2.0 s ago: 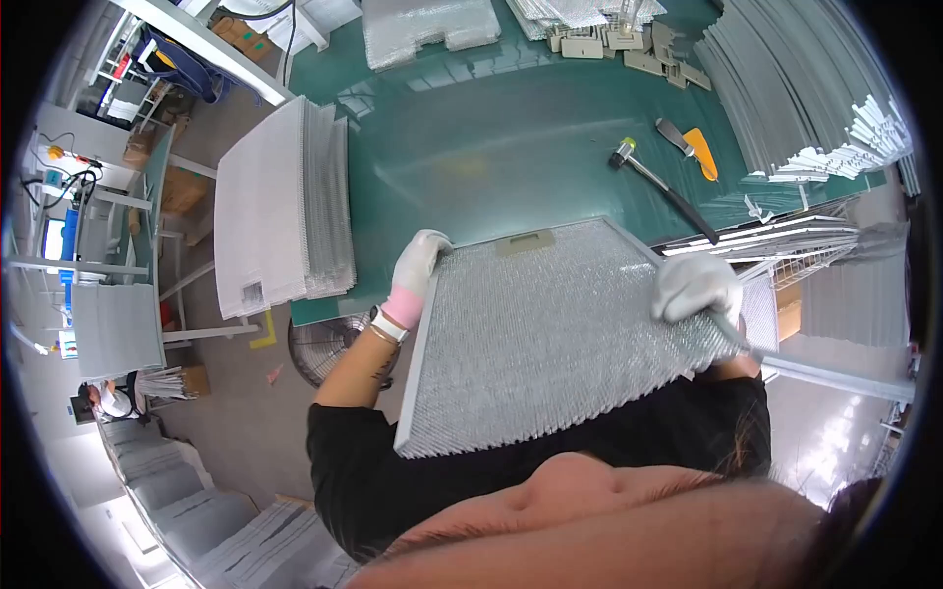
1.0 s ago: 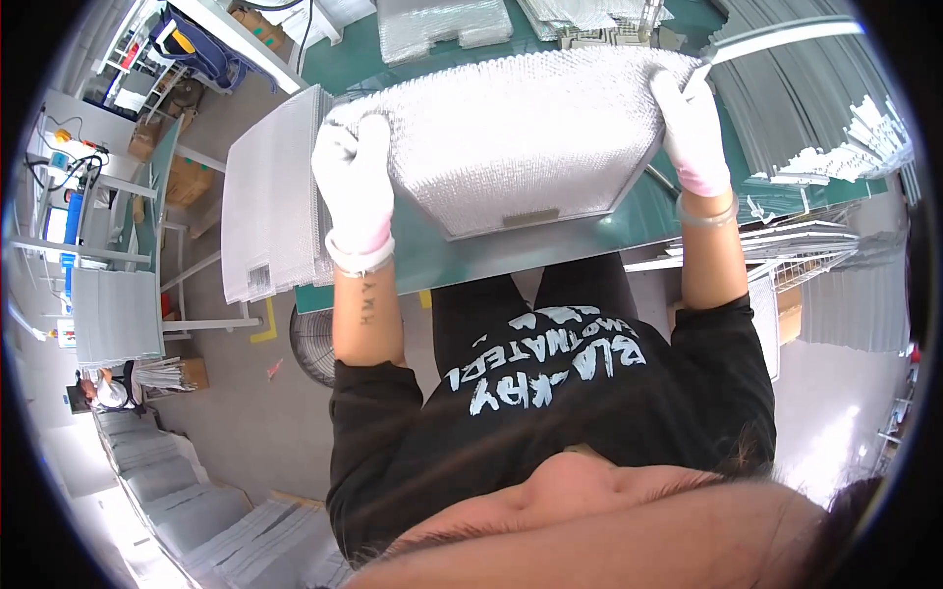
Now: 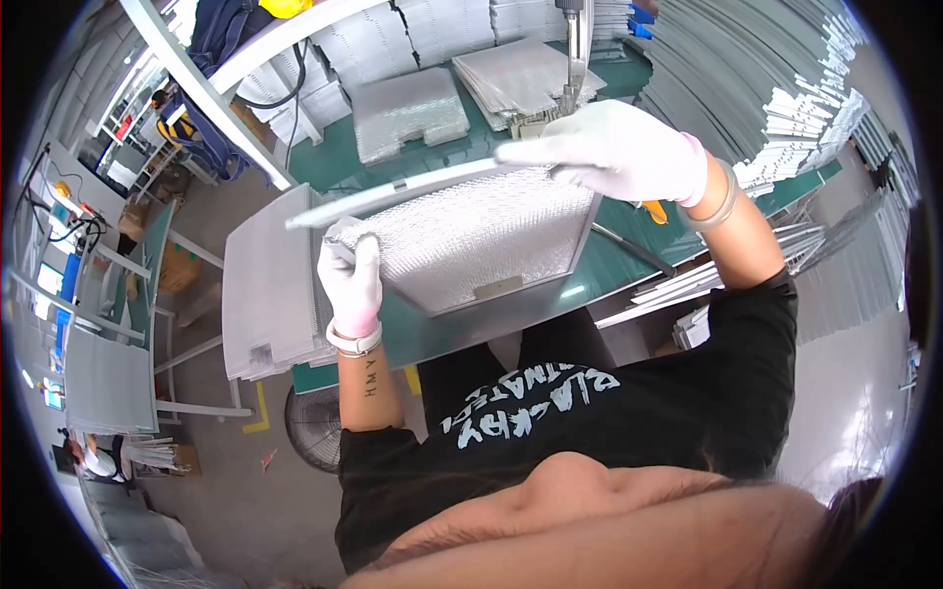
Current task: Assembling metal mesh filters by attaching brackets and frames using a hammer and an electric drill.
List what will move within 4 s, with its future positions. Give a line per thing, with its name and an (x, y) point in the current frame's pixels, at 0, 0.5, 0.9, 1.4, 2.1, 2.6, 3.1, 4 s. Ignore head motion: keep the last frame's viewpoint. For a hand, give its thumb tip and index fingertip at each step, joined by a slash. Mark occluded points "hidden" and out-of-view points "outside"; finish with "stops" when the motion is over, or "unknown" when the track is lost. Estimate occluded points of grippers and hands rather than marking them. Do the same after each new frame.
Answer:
framed metal mesh filter: (479, 236) (466, 252) (458, 246) (457, 243) (451, 243) (457, 244) (445, 230) (463, 200)
black-handled mallet: (631, 247) (631, 247) (631, 247) (631, 247) (631, 247) (631, 247) (659, 226) (728, 167)
left hand: (369, 236)/(363, 227) (369, 229)/(315, 220) (375, 213)/(325, 212) (341, 220)/(317, 207) (336, 213)/(335, 189) (336, 226)/(327, 200) (319, 241)/(293, 222) (598, 199)/(594, 129)
right hand: (565, 169)/(518, 141) (506, 193)/(431, 185) (495, 189)/(425, 175) (484, 188)/(418, 171) (487, 184)/(413, 171) (488, 190)/(421, 180) (564, 212)/(551, 188) (734, 214)/(732, 171)

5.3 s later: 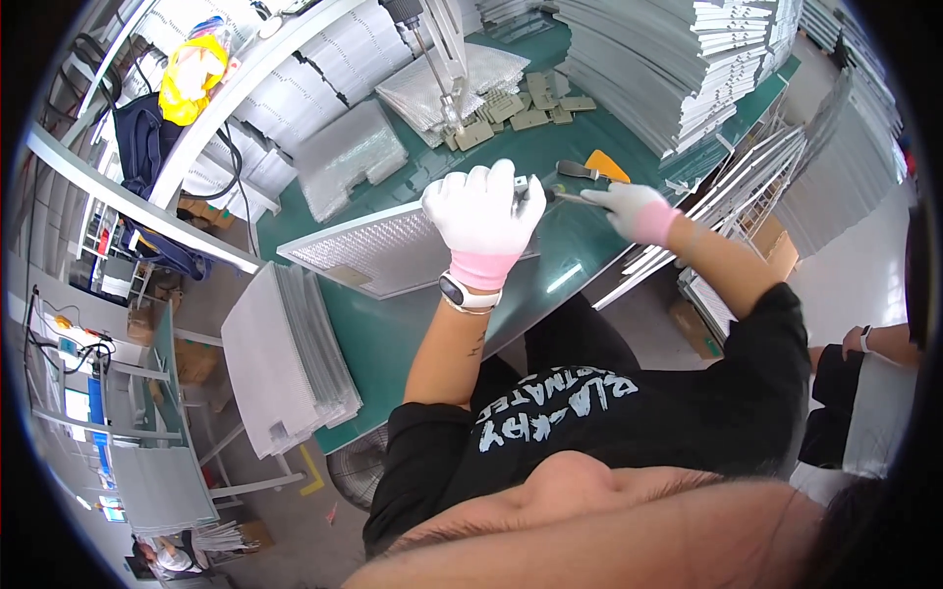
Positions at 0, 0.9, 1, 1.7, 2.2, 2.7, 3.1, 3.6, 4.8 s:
framed metal mesh filter: (398, 249) (392, 242) (391, 240) (528, 237) (526, 241) (417, 278) (473, 325) (528, 335) (541, 344)
orange electric drill with screw feeder: (408, 15) (438, 25) (436, 26) (394, 62) (402, 62) (461, 53) (453, 110) (452, 149) (459, 170)
left hand: (529, 184)/(509, 162) (511, 169)/(506, 161) (511, 168)/(506, 159) (527, 184)/(512, 178) (530, 192)/(509, 182) (508, 304)/(496, 310) (476, 386)/(470, 371) (500, 308)/(483, 311) (514, 335)/(496, 328)
right hand: (614, 216)/(589, 193) outside outside (368, 76)/(334, 73) (360, 69)/(361, 91) outside (398, 71)/(381, 26) (399, 123)/(394, 83) (427, 218)/(405, 147)

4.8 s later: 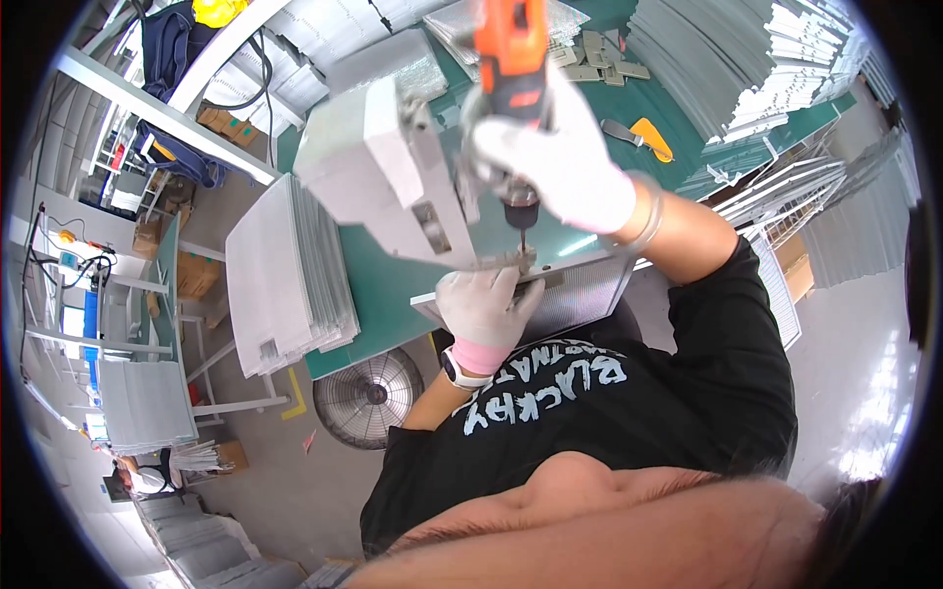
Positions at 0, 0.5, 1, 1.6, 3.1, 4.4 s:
framed metal mesh filter: (560, 297) (575, 297) (567, 299) (465, 214) (469, 192) (371, 215)
black-handled mallet: hidden hidden hidden hidden (622, 168) (687, 73)
orange electric drill with screw feeder: (513, 96) (520, 112) (506, 89) (600, 25) outside outside
left hand: (533, 283)/(517, 271) (540, 288)/(530, 269) (537, 284)/(523, 261) (404, 115)/(385, 120) (495, 138)/(486, 129) (529, 165)/(496, 122)
right hand: (478, 130)/(464, 55) (498, 162)/(462, 91) (485, 118)/(458, 88) outside (628, 195)/(625, 194) (701, 161)/(681, 93)

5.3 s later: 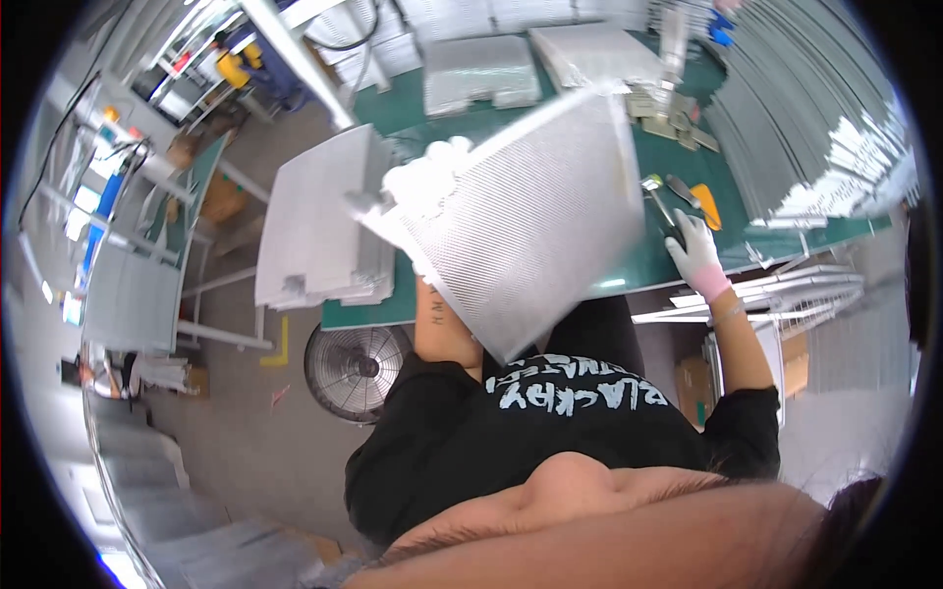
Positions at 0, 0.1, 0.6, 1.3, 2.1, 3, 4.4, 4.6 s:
framed metal mesh filter: (523, 214) (549, 257) (699, 312) (742, 386) (739, 374) (749, 364) stops
fine gray notched mesh sheet: (314, 214) (314, 214) (314, 214) (314, 214) (318, 206) (254, 162) (513, 229) (517, 223)
shiny notched mesh sheet: hidden hidden hidden hidden hidden hidden (460, 28) (485, 26)
left hand: (401, 223)/(471, 220) (363, 217)/(442, 230) (486, 184)/(499, 160) (334, 243)/(298, 239) (326, 245)/(288, 247) (212, 242)/(216, 227) (405, 53)/(396, 39) (392, 55)/(393, 46)
right hand: (684, 243)/(684, 216) (683, 232)/(668, 222) (755, 372)/(746, 370) (756, 447)/(744, 453) (736, 426)/(736, 438) (727, 311)/(741, 296) (555, 250)/(544, 217) (560, 247)/(550, 214)

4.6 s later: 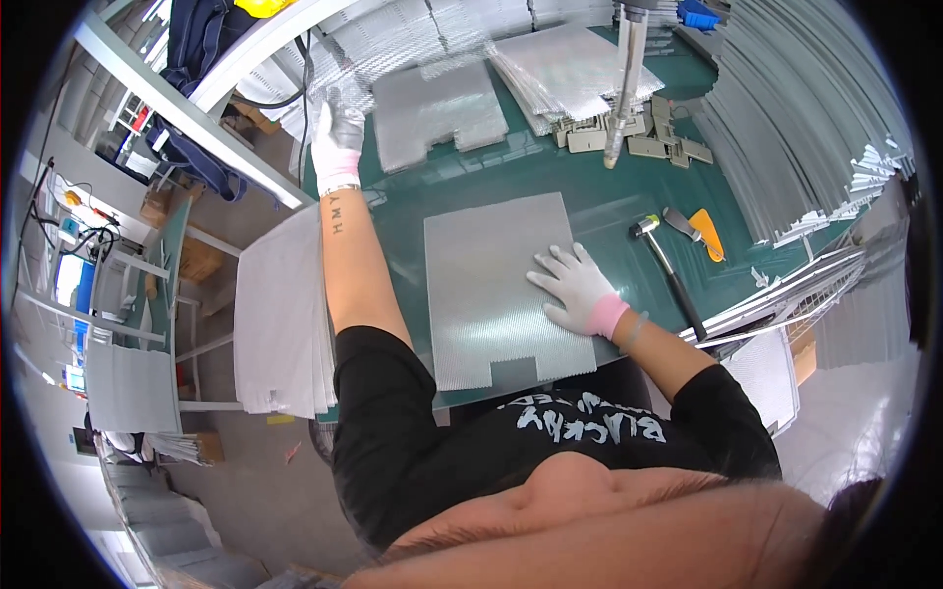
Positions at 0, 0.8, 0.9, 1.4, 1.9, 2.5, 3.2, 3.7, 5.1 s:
shiny notched mesh sheet: (427, 52) (493, 278) (494, 279) (498, 279) (494, 275) (491, 272) (496, 278) (510, 273) (510, 273)
shiny notched mesh sheet: (572, 66) (572, 66) (572, 66) (572, 66) (572, 66) (572, 66) (572, 66) (572, 66) (496, 255)
left hand: (324, 109)/(325, 97) (449, 363)/(424, 345) (448, 360)/(423, 342) (454, 357)/(426, 339) (456, 357)/(427, 340) (458, 356)/(426, 339) (461, 352)/(429, 334) (464, 345)/(452, 313) (470, 328)/(417, 296)
right hand: (549, 307)/(534, 271) (587, 336)/(591, 285) (583, 337)/(586, 288) (583, 329)/(580, 296) (584, 324)/(580, 294) (586, 320)/(581, 291) (581, 320)/(578, 293) (582, 194)/(590, 183) (599, 309)/(625, 240)

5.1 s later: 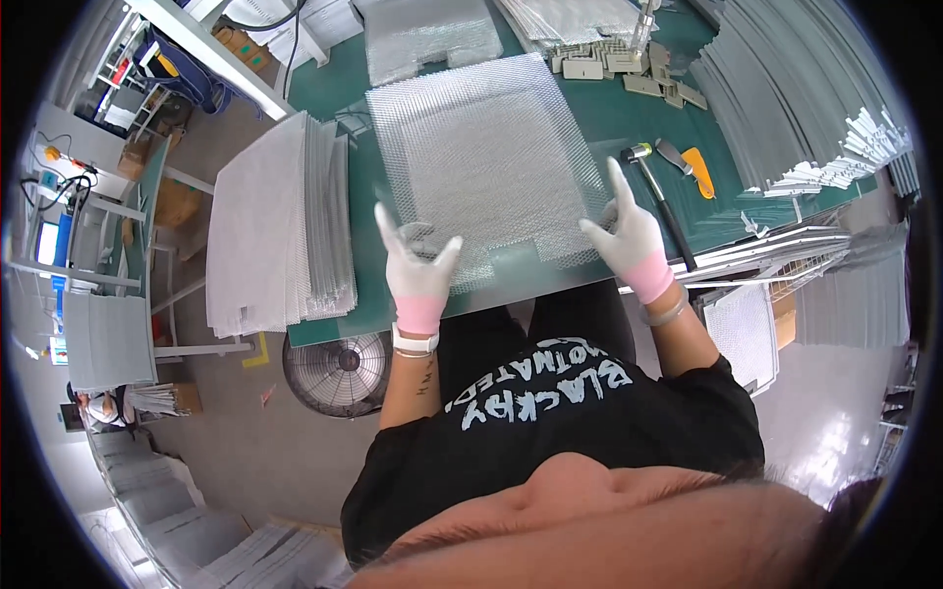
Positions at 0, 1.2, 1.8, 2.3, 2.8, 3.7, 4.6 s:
shiny notched mesh sheet: (483, 165) (502, 194) (494, 218) (499, 221) (502, 225) (496, 227) (525, 238)
beige latch bracket: hidden (642, 84) (605, 139) (530, 315) (532, 313) (526, 309) (575, 322)
left hand: (453, 239)/(399, 204) (461, 256)/(448, 207) (475, 311)/(494, 310) (488, 305)/(502, 304) (495, 312)/(509, 310) (530, 369)/(534, 351) (575, 295)/(580, 252)
right hand: (588, 225)/(616, 158) (634, 92)/(636, 74) (599, 149)/(594, 132) (541, 313)/(531, 309) (542, 311)/(537, 312) (548, 306)/(535, 308) (592, 294)/(583, 292)

